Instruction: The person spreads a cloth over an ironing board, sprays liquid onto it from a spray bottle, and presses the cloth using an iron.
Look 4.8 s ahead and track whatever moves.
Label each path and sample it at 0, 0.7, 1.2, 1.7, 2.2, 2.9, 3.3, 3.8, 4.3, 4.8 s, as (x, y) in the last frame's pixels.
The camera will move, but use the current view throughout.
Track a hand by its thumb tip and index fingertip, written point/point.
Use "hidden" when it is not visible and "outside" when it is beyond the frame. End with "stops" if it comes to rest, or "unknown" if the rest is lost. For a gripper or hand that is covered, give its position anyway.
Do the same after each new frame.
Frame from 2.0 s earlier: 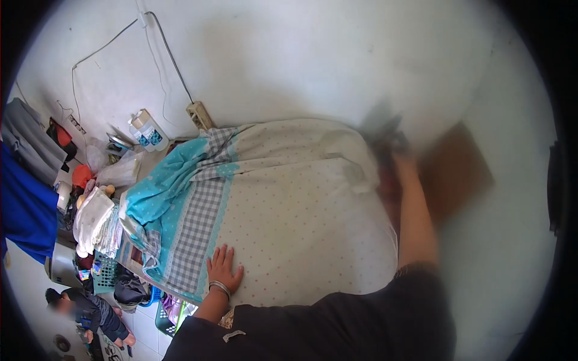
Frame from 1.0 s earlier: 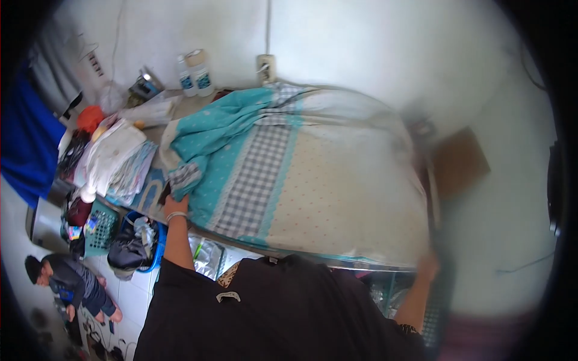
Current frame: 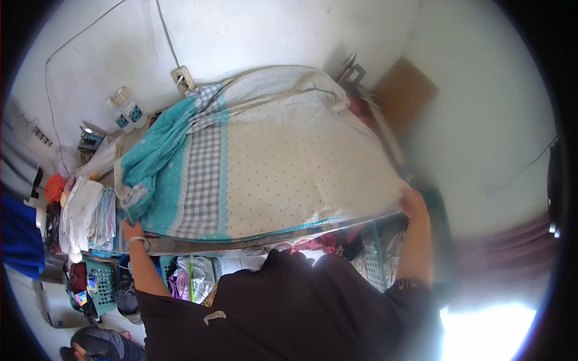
teal and cream patterned cloth: (262, 162) (262, 179) (255, 155) (252, 162) (245, 165) (252, 169) (256, 164) (256, 163) (258, 167) (256, 163)
left hand: (136, 220)/(124, 217) (110, 273)/(100, 266) (115, 185)/(109, 175) (137, 175)/(127, 182) (107, 156)/(103, 160) (130, 136)/(123, 139) (151, 132)/(146, 142) (139, 130)/(131, 134) (170, 120)/(165, 108) (162, 105)/(155, 104)
right hand: (402, 187)/(401, 189) (458, 204)/(456, 201) (411, 119)/(407, 118) (371, 140)/(378, 131) (349, 97)/(354, 96) (344, 87)/(351, 89) (357, 79)/(360, 83) (344, 94)/(349, 88) (274, 81)/(273, 72) (285, 76)/(286, 71)

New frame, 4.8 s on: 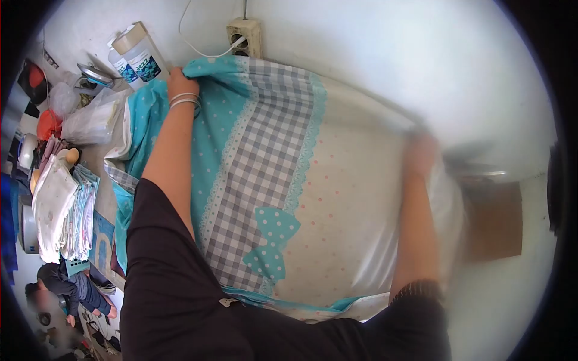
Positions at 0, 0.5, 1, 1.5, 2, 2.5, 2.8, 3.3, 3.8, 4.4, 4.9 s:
teal and cream patterned cloth: (298, 190) (295, 203) (306, 223) (303, 227) (306, 215) (302, 212) (305, 213) (301, 196) (303, 197) (297, 197) (308, 205)
left hand: (191, 75)/(181, 69) (111, 151)/(111, 144) (118, 251)/(110, 243) (128, 242)/(130, 238) (129, 264)/(124, 259) (129, 265)/(126, 259) (103, 221)/(102, 210) (169, 136)/(164, 121) (155, 124)/(136, 114) (151, 114)/(142, 109) (262, 261)/(269, 222)
right hand: (415, 140)/(421, 135) (441, 232)/(446, 227) (429, 332)/(436, 332) (428, 338)/(431, 338) (432, 330)/(433, 332) (431, 327)/(431, 329) (450, 285)/(453, 282) (462, 194)/(464, 198) (467, 196)/(460, 198) (462, 197)/(466, 200) (351, 288)/(351, 265)

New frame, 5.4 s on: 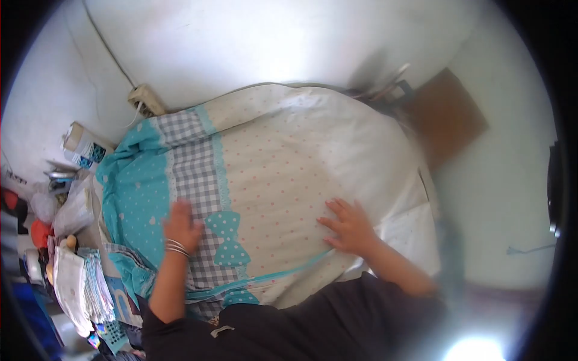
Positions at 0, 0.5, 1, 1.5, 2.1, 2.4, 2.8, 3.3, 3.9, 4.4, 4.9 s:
teal and cream patterned cloth: (266, 199) (274, 196) (288, 205) (287, 200) (285, 208) (287, 209) (288, 209) (282, 213) (249, 185) stops
white spray bottle with green nozzle: hidden hidden hidden hidden hidden hidden hidden (464, 289) (373, 276) (160, 281) (134, 203)
left hand: (198, 223)/(185, 202) (269, 244)/(262, 218) (329, 250)/(338, 225) (318, 251)/(315, 223) (249, 279)/(243, 259) (275, 295)/(272, 283) (306, 317)/(310, 308) (258, 344)/(256, 337) (172, 360)/(164, 357) (130, 308)/(121, 301) (135, 306)/(128, 297)
right hand: (330, 235)/(324, 220) (436, 253)/(439, 256) (444, 258)/(446, 262) (386, 235)/(392, 214) (449, 234)/(451, 227) (411, 290)/(414, 286) (395, 288)/(400, 279) (479, 265)/(480, 253) (338, 256)/(333, 242) (129, 267)/(128, 257) (103, 179)/(108, 173)

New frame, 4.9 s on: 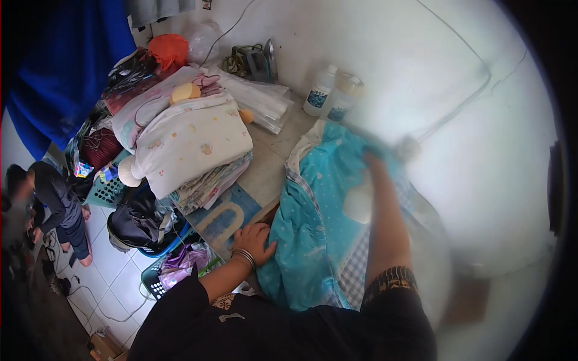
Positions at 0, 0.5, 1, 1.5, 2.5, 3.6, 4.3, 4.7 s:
white spray bottle with green nozzle: (361, 191) (385, 234) (407, 259) (421, 261) (412, 316) (445, 333) outside outside
left hand: (274, 244)/(268, 229) (274, 245)/(269, 229) (275, 246)/(270, 231) (275, 245)/(270, 229) (275, 245)/(270, 229) (282, 319)/(275, 308) (386, 290)/(390, 274) (386, 290)/(390, 272)
right hand: (364, 153)/(364, 152) (393, 198)/(392, 193) (420, 226)/(419, 221) (446, 236)/(444, 237) (423, 289)/(424, 282) (462, 313)/(463, 308) outside outside

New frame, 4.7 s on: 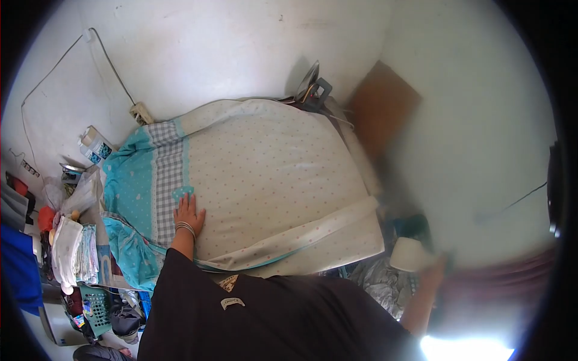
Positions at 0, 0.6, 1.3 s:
right hand: (441, 256)/(438, 253) (371, 268)/(379, 268) (318, 97)/(325, 91)

